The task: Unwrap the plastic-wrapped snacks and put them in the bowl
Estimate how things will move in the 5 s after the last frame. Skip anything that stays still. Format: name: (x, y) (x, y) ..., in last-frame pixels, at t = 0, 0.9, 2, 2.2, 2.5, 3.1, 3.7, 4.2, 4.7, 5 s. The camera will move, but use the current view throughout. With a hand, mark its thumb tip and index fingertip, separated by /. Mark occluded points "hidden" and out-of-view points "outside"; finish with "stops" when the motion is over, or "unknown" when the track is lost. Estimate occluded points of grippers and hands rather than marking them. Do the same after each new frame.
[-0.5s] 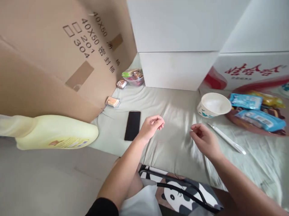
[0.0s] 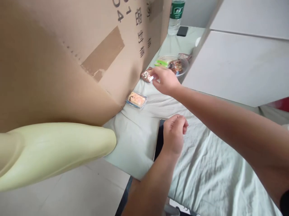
clear plastic wrap: (137, 100) outside (240, 163) (241, 157) (246, 163) (263, 173) (284, 187) (280, 182) (284, 197) (284, 197)
pastry and blue snack packet bundle: (136, 100) outside (262, 174) (262, 169) (271, 178) outside outside outside outside outside
left hand: (185, 116)/(182, 130) (240, 152)/(232, 156) (230, 158)/(240, 142) (230, 154)/(231, 140) (239, 169)/(239, 148) (248, 169)/(247, 169) (257, 172)/(255, 172) (231, 157)/(232, 146) outside/(276, 177) (287, 149)/(249, 151)
right hand: (151, 85)/(147, 80) outside/(283, 156) outside/(287, 180) outside/(275, 174) (278, 182)/(259, 168) outside outside outside (283, 198)/(270, 182) (275, 195)/(260, 186)

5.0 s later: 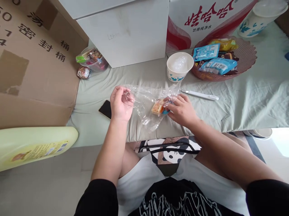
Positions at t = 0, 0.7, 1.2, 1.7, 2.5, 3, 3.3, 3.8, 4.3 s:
clear plastic wrap: (147, 107) (151, 107) (149, 103) (145, 101) (146, 90) (137, 85) (139, 107) (145, 106) (153, 92)
pastry and blue snack packet bundle: (161, 107) (161, 111) (164, 109) (173, 98) (209, 74) (240, 53) stops
left hand: (123, 82)/(124, 93) (142, 91)/(151, 100) (119, 85)/(132, 89) (110, 87)/(118, 92) (118, 86)/(124, 91) (119, 88)/(125, 94) (117, 97)/(130, 100) (127, 93)/(141, 94) (119, 92)/(123, 98)
right hand: (170, 110)/(164, 110) (159, 117)/(155, 102) (163, 114)/(159, 101) (170, 104)/(167, 90) unknown

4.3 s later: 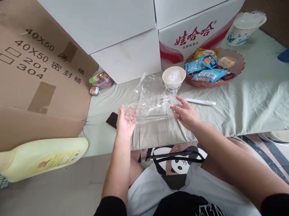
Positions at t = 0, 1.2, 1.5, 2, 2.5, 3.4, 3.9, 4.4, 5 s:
clear plastic wrap: (151, 103) (158, 107) (159, 114) (160, 115) (157, 114) (161, 109) (159, 121) (158, 121) (162, 119)
left hand: (123, 105)/(126, 110) (138, 121)/(139, 122) (140, 135)/(143, 117) (144, 121)/(143, 123) (140, 126)/(137, 114) (156, 125)/(158, 120) (149, 115)/(151, 121) (151, 116)/(153, 116) (151, 115)/(149, 112)
right hand: (170, 107)/(172, 97) (184, 111)/(183, 111) (186, 111)/(185, 113) (185, 112)/(184, 107) (175, 117)/(171, 111) (165, 120)/(167, 120) (166, 122)/(164, 122) (165, 121)/(166, 119) (170, 112)/(170, 109)

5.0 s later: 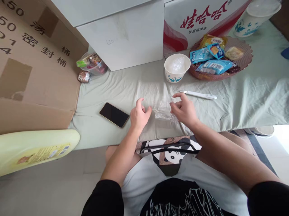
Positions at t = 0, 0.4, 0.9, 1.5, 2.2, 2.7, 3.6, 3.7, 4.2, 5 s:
clear plastic wrap: (162, 112) (165, 111) (160, 113) (164, 111) (174, 99) (185, 61) (177, 62) stops
left hand: (150, 107)/(148, 103) (159, 118)/(162, 116) (156, 107)/(152, 110) (151, 107)/(151, 111) (174, 104)/(169, 95) (176, 66)/(182, 61) (175, 62)/(179, 60) (175, 57)/(179, 57) (138, 103)/(126, 108) (88, 106)/(88, 116)
right hand: (170, 104)/(171, 101) (174, 103)/(179, 91) (161, 116)/(161, 115) (170, 108)/(169, 108) (176, 102)/(176, 101) (196, 82)/(192, 83) (187, 88)/(184, 89) (186, 91)/(183, 92) (169, 108)/(169, 110) (87, 91)/(85, 89)

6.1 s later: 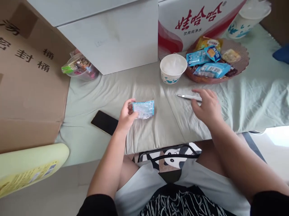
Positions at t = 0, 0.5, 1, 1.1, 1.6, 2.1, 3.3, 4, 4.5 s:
clear plastic wrap: (144, 110) (142, 113) (158, 117) (158, 115) (145, 108) (146, 113) (154, 114) (159, 134) (152, 138)
blue and brown snack packet bundle: (144, 109) (143, 114) (158, 118) (156, 116) (144, 108) (157, 117) (154, 116) (160, 125) (163, 133)
white craft knife: (191, 97) (179, 102) (170, 108) (169, 110) (176, 106) (185, 105) stops
left hand: (141, 110)/(135, 100) (140, 113)/(132, 111) (157, 120)/(152, 108) (157, 119)/(152, 106) (144, 108)/(134, 100) (137, 107)/(137, 109) (141, 116)/(142, 116) (152, 133)/(151, 123) (147, 116)/(144, 119)
right hand: (192, 101)/(189, 95) (177, 104)/(175, 101) (171, 110)/(167, 108) (171, 112)/(168, 110) (177, 107)/(176, 105) (163, 120)/(159, 111) (171, 113)/(167, 108) (167, 132)/(166, 127) (157, 138)/(155, 113)

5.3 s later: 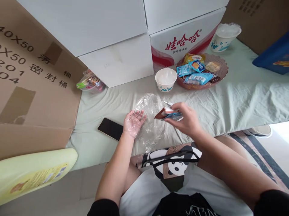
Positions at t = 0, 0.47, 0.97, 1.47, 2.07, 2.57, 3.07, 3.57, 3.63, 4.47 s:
clear plastic wrap: (148, 120) (152, 120) (151, 121) (151, 119) (148, 114) (149, 119) (158, 118) (153, 116) (152, 115) (149, 110)
blue and brown snack packet bundle: (168, 114) (240, 61) (227, 61) (217, 61) (215, 67) stops
left hand: (135, 111)/(134, 113) (136, 111)/(134, 113) (136, 110)/(133, 112) (137, 110)/(134, 112) (131, 113)/(130, 115) (148, 138)/(149, 131) (141, 129)/(142, 129) (141, 124)/(137, 124) (138, 120)/(135, 124) (132, 116)/(133, 119)
right hand: (165, 117)/(172, 111) (229, 63)/(241, 55) unknown

